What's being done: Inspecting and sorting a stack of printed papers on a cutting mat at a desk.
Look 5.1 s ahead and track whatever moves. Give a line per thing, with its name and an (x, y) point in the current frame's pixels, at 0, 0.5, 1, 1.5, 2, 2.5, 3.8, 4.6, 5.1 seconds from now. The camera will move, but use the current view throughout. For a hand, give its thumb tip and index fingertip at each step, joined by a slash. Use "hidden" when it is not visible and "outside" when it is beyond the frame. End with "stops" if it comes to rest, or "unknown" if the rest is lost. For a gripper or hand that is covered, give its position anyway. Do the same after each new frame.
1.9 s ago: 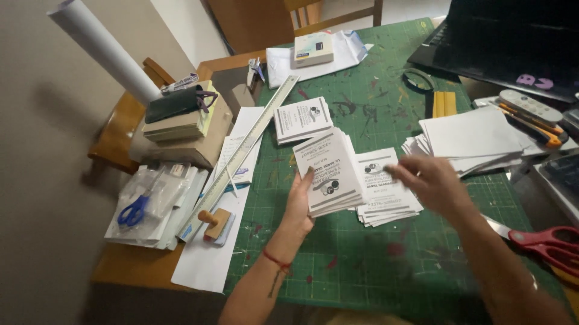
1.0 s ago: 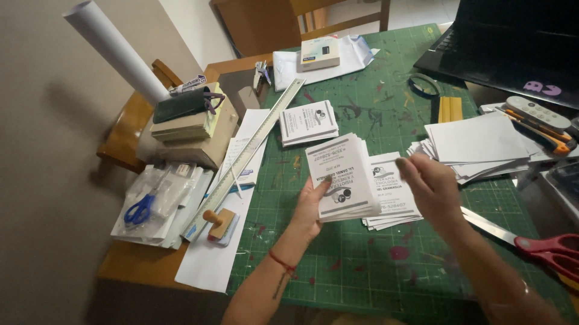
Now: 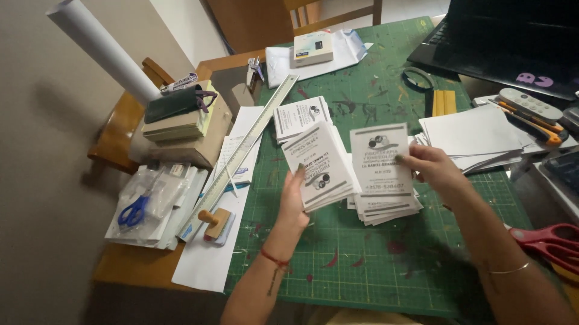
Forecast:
stack of printed flyers: (320, 168) (324, 168) (346, 180) (322, 167) (329, 171) (341, 178) (325, 168) (343, 178) (322, 168)
printed flyer: (381, 161) (381, 179) (398, 195) hidden hidden hidden hidden hidden hidden
printed flyer: hidden hidden (379, 178) (380, 170) (383, 181) (390, 197) hidden hidden hidden
printed flyer: hidden hidden hidden hidden hidden hidden (382, 175) (395, 196) hidden
left hand: (305, 165)/(306, 165) (311, 167)/(314, 165) (337, 179)/(334, 171) (313, 169)/(312, 164) (318, 172)/(317, 163) (330, 175)/(330, 166) (314, 167)/(315, 162) (331, 176)/(332, 169) (312, 170)/(312, 162)
right hand: (398, 157)/(392, 161) (395, 174)/(405, 169) (380, 168)/(377, 178) (394, 164)/(395, 171) (394, 172)/(407, 175) (376, 171)/(367, 177) (396, 167)/(401, 176) (373, 169)/(367, 179) (395, 162)/(395, 173)

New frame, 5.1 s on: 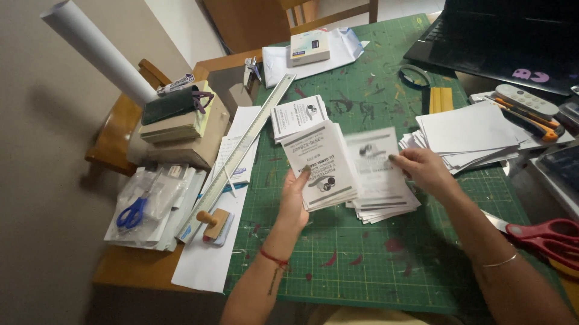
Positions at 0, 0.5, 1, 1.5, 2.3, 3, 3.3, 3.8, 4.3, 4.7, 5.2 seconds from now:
stack of printed flyers: (319, 167) (323, 168) (327, 170) (330, 171) (322, 168) (335, 173) (338, 176) (325, 169) (337, 176) (324, 169) (328, 170)
printed flyer: (375, 166) (382, 180) (382, 180) (382, 180) hidden hidden hidden hidden hidden hidden hidden
printed flyer: hidden hidden hidden hidden (374, 161) (390, 191) (390, 191) hidden hidden hidden hidden
printed flyer: hidden hidden hidden hidden hidden hidden (373, 174) (380, 175) (386, 194) hidden hidden
printed flyer: hidden hidden hidden hidden hidden hidden hidden hidden (369, 176) (374, 163) (381, 180)
left hand: (309, 169)/(309, 161) (311, 170)/(310, 162) (314, 170)/(313, 163) (318, 172)/(318, 165) (312, 170)/(311, 162) (321, 174)/(323, 166) (326, 175)/(327, 167) (313, 170)/(314, 161) (325, 174)/(327, 167) (314, 171)/(314, 164) (315, 169)/(316, 165)
right hand: (392, 160)/(392, 171) (398, 159)/(402, 160) (401, 278)/(392, 290) (397, 155)/(395, 173) (387, 158)/(383, 165) (375, 165)/(370, 168) (376, 168)/(372, 175) (388, 172)/(400, 179) (372, 171)/(363, 177) (388, 161)/(386, 170) (390, 172)/(404, 178)

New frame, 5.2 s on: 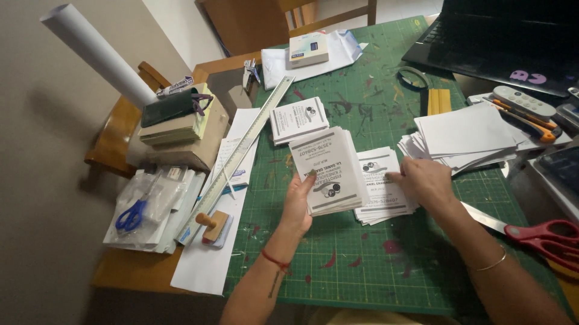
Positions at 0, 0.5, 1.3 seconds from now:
stack of printed flyers: (327, 172) (337, 178) (321, 168)
printed flyer: (381, 181) (391, 195) hidden
left hand: (315, 171)/(315, 166) (326, 176)/(327, 169) (309, 170)/(311, 164)
right hand: (390, 174)/(403, 179) (375, 169)/(368, 174) (391, 171)/(398, 179)

